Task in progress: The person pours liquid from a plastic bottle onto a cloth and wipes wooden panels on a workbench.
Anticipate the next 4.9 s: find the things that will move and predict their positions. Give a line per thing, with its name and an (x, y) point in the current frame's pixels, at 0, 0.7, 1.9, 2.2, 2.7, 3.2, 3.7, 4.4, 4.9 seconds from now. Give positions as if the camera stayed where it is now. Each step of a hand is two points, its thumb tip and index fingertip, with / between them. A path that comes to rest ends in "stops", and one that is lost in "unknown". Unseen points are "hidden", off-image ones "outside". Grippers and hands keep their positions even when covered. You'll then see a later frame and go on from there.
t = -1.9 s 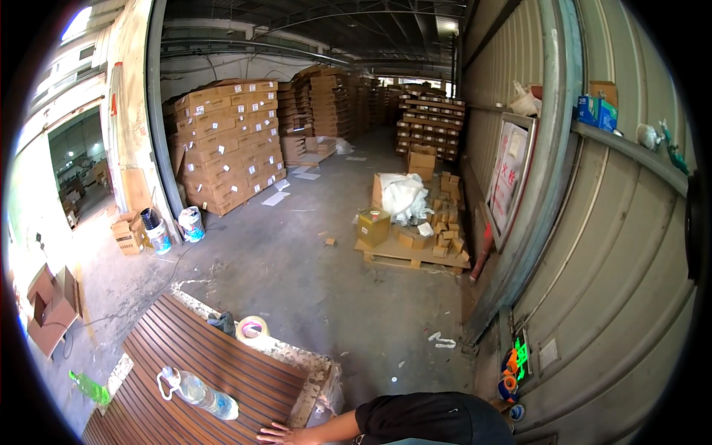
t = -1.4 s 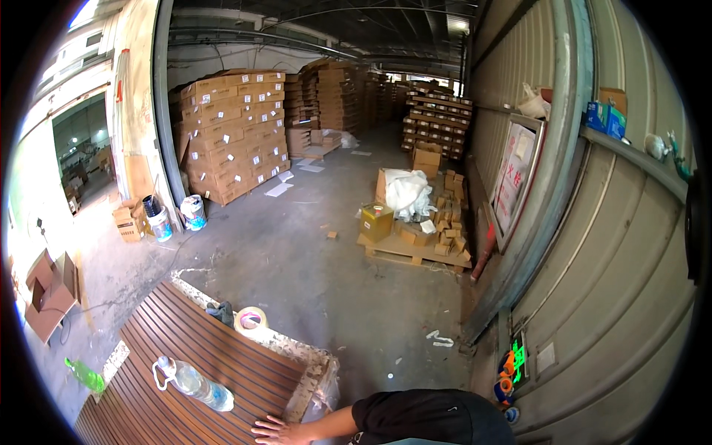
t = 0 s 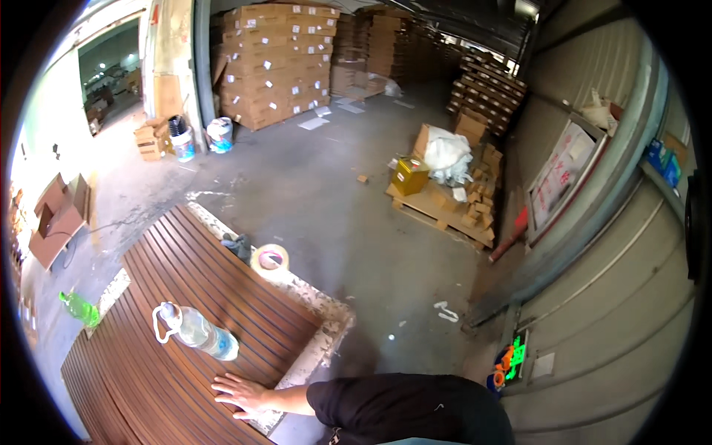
grey wiping cloth: hidden outside outside outside (246, 439) (233, 428) (233, 426) (232, 425) (232, 416)
left hand: outside outside outside outside (256, 436)/(250, 433) (241, 422)/(234, 420) (237, 421)/(229, 419) (236, 421)/(229, 418) (238, 415)/(230, 414)
right hand: (235, 416)/(217, 397) (234, 401)/(218, 393) (238, 397)/(217, 387) (237, 398)/(217, 388) (237, 403)/(219, 392) (227, 410)/(211, 396) outside outside outside

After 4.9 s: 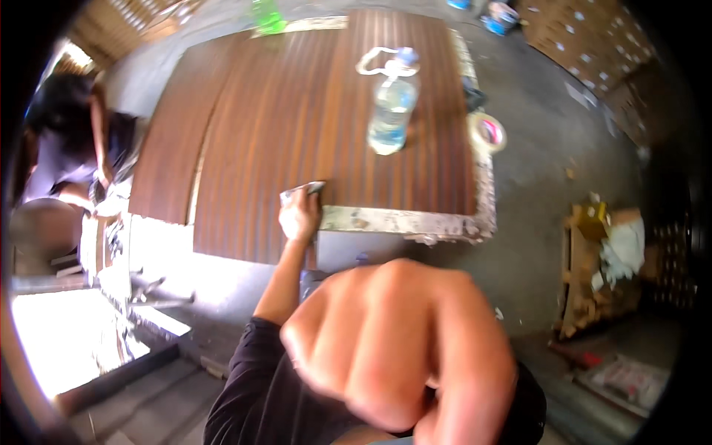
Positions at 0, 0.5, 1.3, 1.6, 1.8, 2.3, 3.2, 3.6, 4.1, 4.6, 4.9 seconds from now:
clear plastic bottle with white handle: (394, 105) (394, 105) (395, 111) (387, 104) (381, 106) (381, 106) (395, 114) (404, 129) (384, 142) (382, 143) (377, 143)
grey wiping cloth: (304, 194) (297, 199) (239, 188) (238, 191) (235, 197) (234, 198) (272, 161) (316, 122) (323, 138) (323, 147) (322, 152)
left hand: (310, 197)/(304, 190) (308, 200)/(303, 193) (243, 190)/(235, 189) (239, 192)/(231, 190) (239, 195)/(232, 192) (240, 196)/(234, 193) (250, 149)/(264, 144) (305, 117)/(304, 105) (312, 135)/(320, 116) (309, 142)/(319, 131) (305, 148)/(316, 139)
right hand: (459, 441)/(395, 444) (468, 240)/(407, 138) (374, 134)/(400, 120) (383, 134)/(409, 110) (600, 111)/(591, 93) (387, 134)/(443, 87) (399, 145)/(404, 107) (413, 158)/(410, 121) (408, 168)/(397, 137) stops

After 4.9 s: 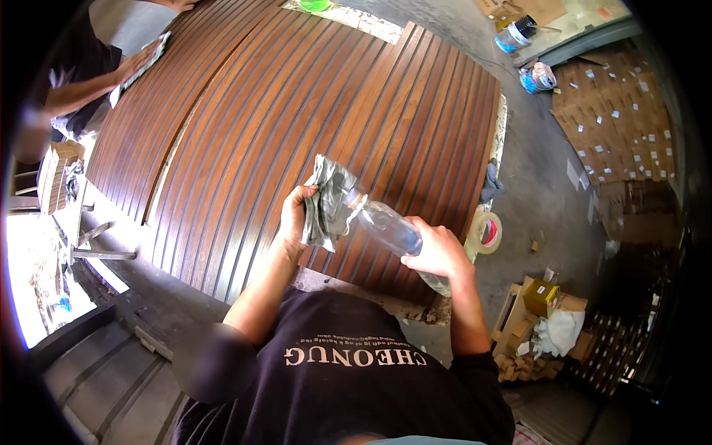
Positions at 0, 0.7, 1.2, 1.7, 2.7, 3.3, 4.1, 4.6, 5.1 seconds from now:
clear plastic bottle with white handle: (394, 233) (422, 168) (460, 182) (454, 178) (460, 176) stops
grey wiping cloth: (328, 201) (318, 109) (303, 166) (304, 164) (334, 151) (296, 176) (309, 188) (297, 200) (308, 173)
left hand: (312, 189)/(327, 182) (307, 91)/(322, 92) (317, 188)/(315, 162) (311, 180)/(312, 163) (333, 156)/(321, 152) (301, 187)/(293, 169) (325, 196)/(317, 190) (308, 207)/(308, 191) (319, 177)/(319, 163)
right hand: (407, 260)/(408, 220) (409, 189)/(426, 151) (420, 186)/(446, 172) (394, 194)/(426, 178) (605, 379)/(612, 381) (345, 251)/(342, 234) (351, 181)/(356, 179) (350, 167)/(358, 144) (348, 170)/(355, 144)

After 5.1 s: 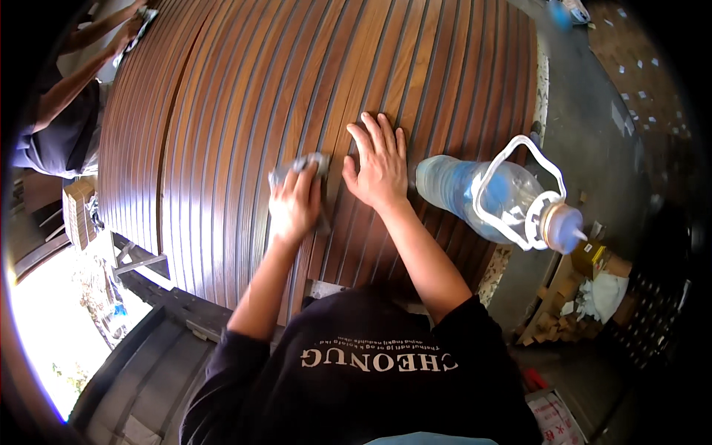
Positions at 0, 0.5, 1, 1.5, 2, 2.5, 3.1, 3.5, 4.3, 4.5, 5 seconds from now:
grey wiping cloth: (303, 174) (304, 114) (324, 95) (319, 102) (314, 91) (323, 88) (350, 19) (327, 13) (331, 62) (287, 172) (292, 197)
left hand: (316, 176)/(314, 159) (328, 108)/(340, 104) (324, 100)/(319, 96) (323, 102)/(322, 89) (336, 95)/(335, 79) (339, 85)/(337, 75) (363, 11)/(360, 10) outside (326, 48)/(323, 44) (301, 172)/(297, 157) (297, 174)/(289, 160)
right hand: (350, 160)/(353, 127) (334, 164)/(344, 133) (322, 135)/(324, 110) (320, 144)/(336, 112) (335, 153)/(351, 113) (338, 149)/(352, 109) (332, 155)/(346, 114) (324, 148)/(335, 108) (333, 146)/(343, 109) (341, 128)/(351, 98) (322, 131)/(337, 100)

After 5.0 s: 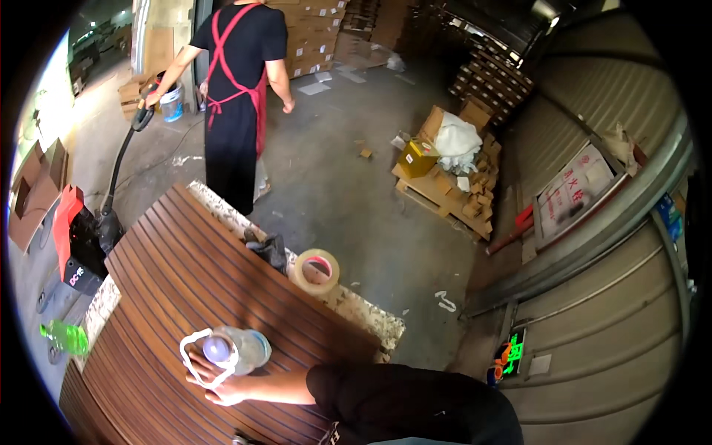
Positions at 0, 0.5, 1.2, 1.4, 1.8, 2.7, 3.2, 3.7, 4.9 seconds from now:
grey wiping cloth: (241, 438) (136, 350) (181, 401) (186, 406) (198, 420) outside outside outside (196, 412)
left hand: (225, 428)/(215, 427) (125, 340)/(119, 340) (183, 393)/(186, 393) (221, 426)/(222, 423) (196, 415)/(198, 413) outside outside outside (188, 404)/(181, 402)
right hand: (206, 395)/(187, 375) (205, 394)/(185, 372) (208, 397)/(184, 371) (221, 406)/(190, 380) (245, 424)/(209, 399) (258, 420)/(213, 399) (258, 409)/(238, 401) (202, 391)/(179, 373) (203, 395)/(184, 379)

